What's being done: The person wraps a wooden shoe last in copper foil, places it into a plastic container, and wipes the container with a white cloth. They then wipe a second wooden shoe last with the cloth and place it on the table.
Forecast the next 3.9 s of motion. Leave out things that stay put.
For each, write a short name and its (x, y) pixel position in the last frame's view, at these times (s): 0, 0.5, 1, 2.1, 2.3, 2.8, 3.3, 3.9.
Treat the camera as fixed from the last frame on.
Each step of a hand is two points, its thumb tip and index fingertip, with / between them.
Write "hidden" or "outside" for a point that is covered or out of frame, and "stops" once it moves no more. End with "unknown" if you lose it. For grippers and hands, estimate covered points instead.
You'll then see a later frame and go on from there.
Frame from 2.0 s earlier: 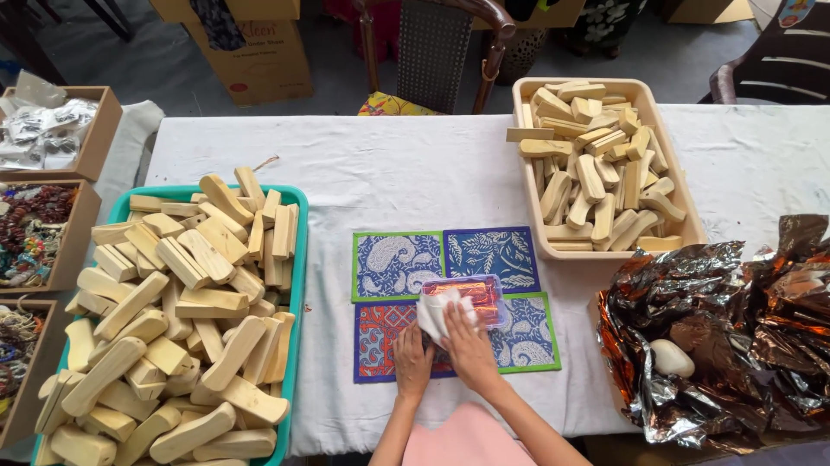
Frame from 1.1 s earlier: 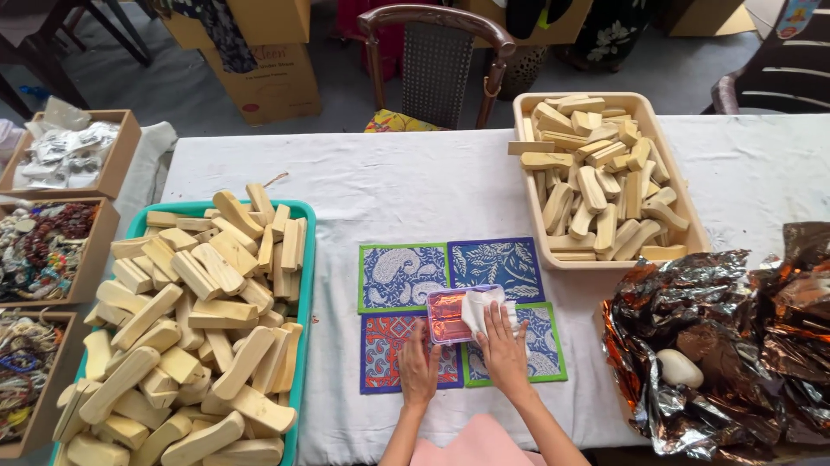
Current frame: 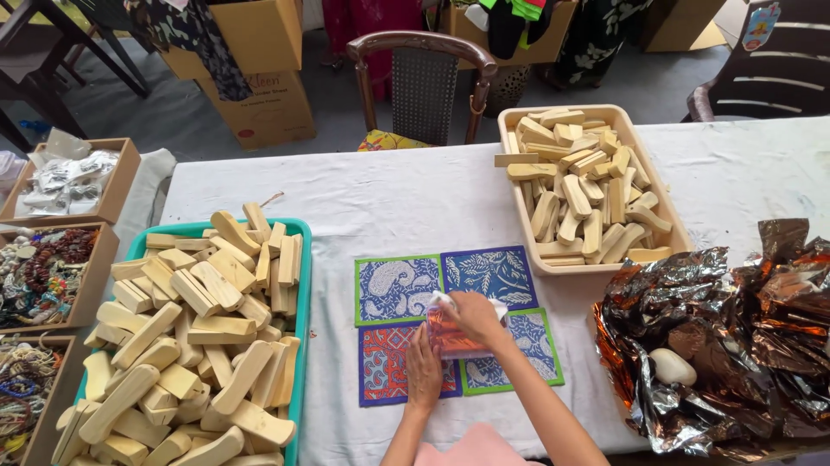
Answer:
clear purple plastic container with copper contents: (460, 337) (480, 332) (467, 344) (458, 337) (477, 326) (462, 336) (469, 326) (488, 351)
white cloth: (454, 304) (442, 329) (480, 310) (490, 305) (448, 312) (496, 310) (534, 304) (534, 304)
left hand: (438, 344)/(424, 323) (455, 363)/(430, 342) (460, 365)/(440, 350) (436, 342)/(431, 330) (435, 342)/(431, 330) (436, 343)/(430, 330) (433, 339)/(429, 328) (460, 372)/(450, 367)
right hand: (446, 300)/(451, 303) (434, 335)/(437, 319) (480, 317)/(493, 318) (478, 336)/(484, 307) (449, 345)/(451, 314) (496, 338)/(494, 315) (522, 338)/(547, 313) (508, 385)/(510, 365)

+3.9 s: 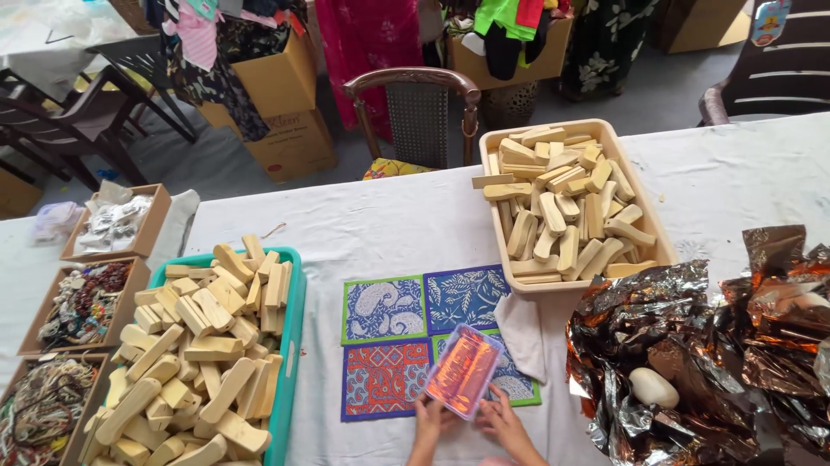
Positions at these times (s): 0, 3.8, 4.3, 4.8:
clear purple plastic container with copper contents: (463, 370) (426, 163) stops
right hand: (482, 404)/(489, 384) (440, 264)/(448, 249) (455, 311)/(472, 284) (454, 323)/(455, 301)

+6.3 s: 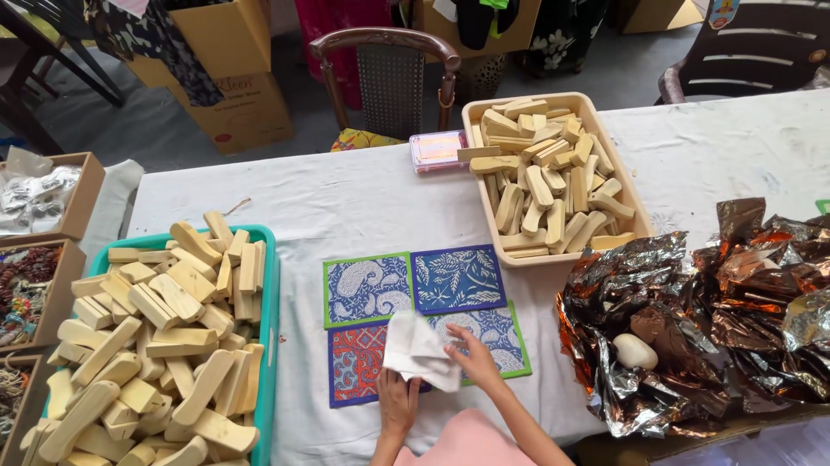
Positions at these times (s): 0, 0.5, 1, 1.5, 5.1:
white cloth: (419, 349) (414, 352) (417, 355) (417, 352) (452, 335)
wooden shoe last: hidden hidden (550, 206) (456, 280) hidden
wooden shoe last: hidden hidden (531, 210) (440, 293) (418, 327)
right hand: (449, 341)/(451, 322) (517, 218)/(549, 194) (522, 223)/(546, 217) (451, 306)/(464, 283) (479, 307)/(441, 306)

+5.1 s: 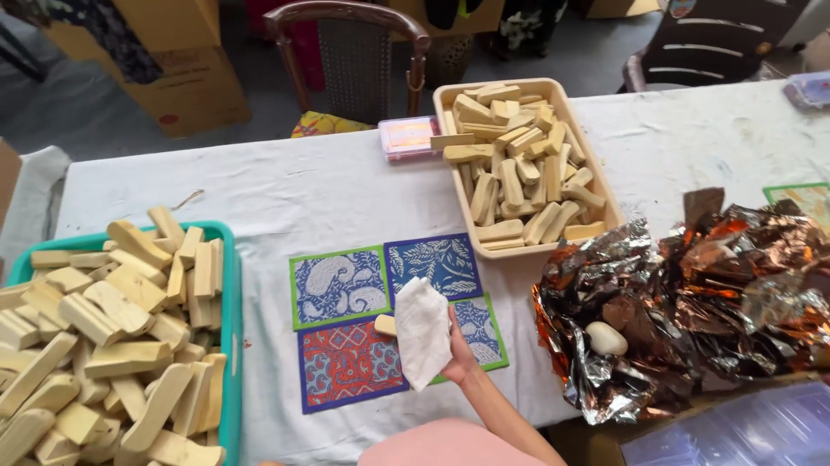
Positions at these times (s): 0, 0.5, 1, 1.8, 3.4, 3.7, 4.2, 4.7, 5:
white cloth: (421, 331) (410, 309) (375, 336) (401, 331) (407, 336) (405, 333) (412, 340) (422, 310) (410, 308)
wooden shoe last: hidden (395, 295) (421, 315) (418, 310) (412, 306) (419, 309) (425, 307) (409, 298) (410, 299)
wooden shoe last: (388, 325) (388, 325) (400, 345) (420, 377) (422, 368) (419, 365) (398, 303) (434, 346) (428, 350)
right hand: (450, 305)/(411, 305) (408, 326)/(413, 304) (386, 345)/(381, 316) (417, 325)/(407, 322) (417, 324)/(406, 325) (414, 323)/(402, 323) (418, 322)/(410, 312) (438, 299)/(429, 299) (427, 309)/(417, 306)

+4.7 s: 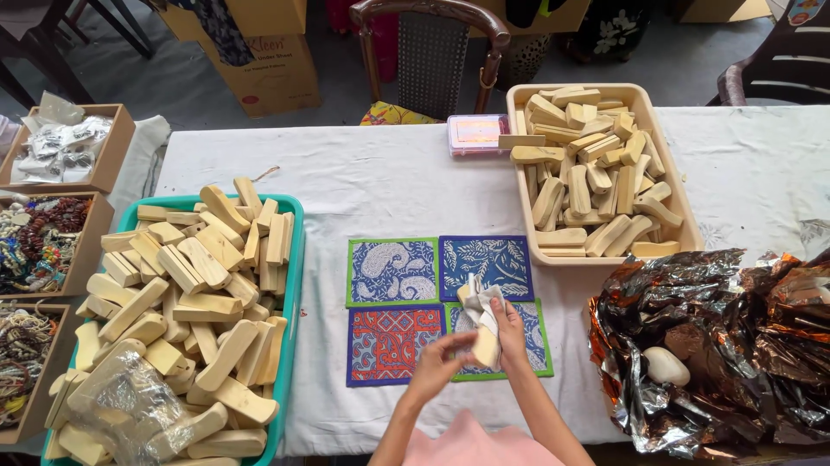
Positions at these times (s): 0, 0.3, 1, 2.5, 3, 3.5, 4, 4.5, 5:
white cloth: (477, 308) (465, 304) (472, 331) (490, 325) (454, 324) (462, 333) (473, 312) (466, 312) (461, 339)
wooden shoe last: (466, 294) (466, 295) (467, 297) (468, 300) (474, 308) (474, 308) (466, 294) (463, 293) (474, 309)
wooden shoe last: (485, 346) (479, 349) (448, 319) (473, 323) (457, 327) (452, 324) (466, 333) (480, 329) (456, 318)
left hand: (467, 351)/(471, 332) (486, 369)/(466, 329) (449, 332)/(435, 302) (448, 331)/(446, 313) (476, 358)/(437, 317) (444, 333)/(421, 308) (445, 333)/(435, 326) (483, 358)/(466, 330) (450, 321)/(430, 295)
right hand: (494, 300)/(486, 298) (482, 308)/(471, 303) (480, 315)/(468, 314) (501, 311)/(486, 313) (470, 320)/(455, 314) (468, 327)/(457, 327) (493, 312)/(478, 312) (490, 313)/(472, 314) (466, 333)/(458, 331)

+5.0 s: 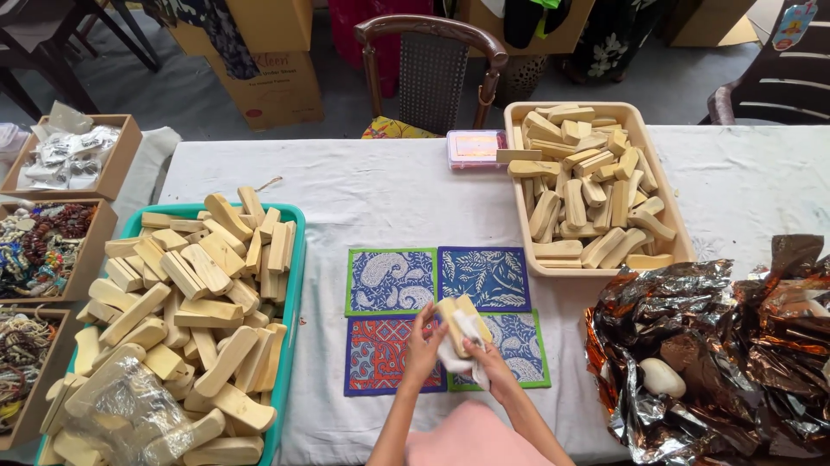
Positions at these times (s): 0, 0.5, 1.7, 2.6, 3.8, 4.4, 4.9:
white cloth: (460, 347) (478, 330) (464, 330) (471, 320) (482, 331) (476, 321) (461, 342)
wooden shoe last: (473, 317) (464, 304) (473, 314) (465, 298) (468, 308) (465, 301) (473, 315)
wooden shoe last: (455, 326) (462, 332) (458, 339) (490, 357) (475, 345) (491, 354) (447, 311)
left hand: (449, 329)/(430, 302) (461, 334)/(456, 316) (454, 350)/(439, 317) (492, 390)/(487, 368) (452, 347)/(448, 327) (486, 381)/(477, 350) (455, 353)/(442, 320)
right hand: (466, 341)/(458, 339) (491, 329)/(475, 322) (476, 332)/(470, 328) (493, 326)/(484, 321) (494, 333)/(488, 332) (499, 332)/(488, 329) (467, 342)/(467, 325)

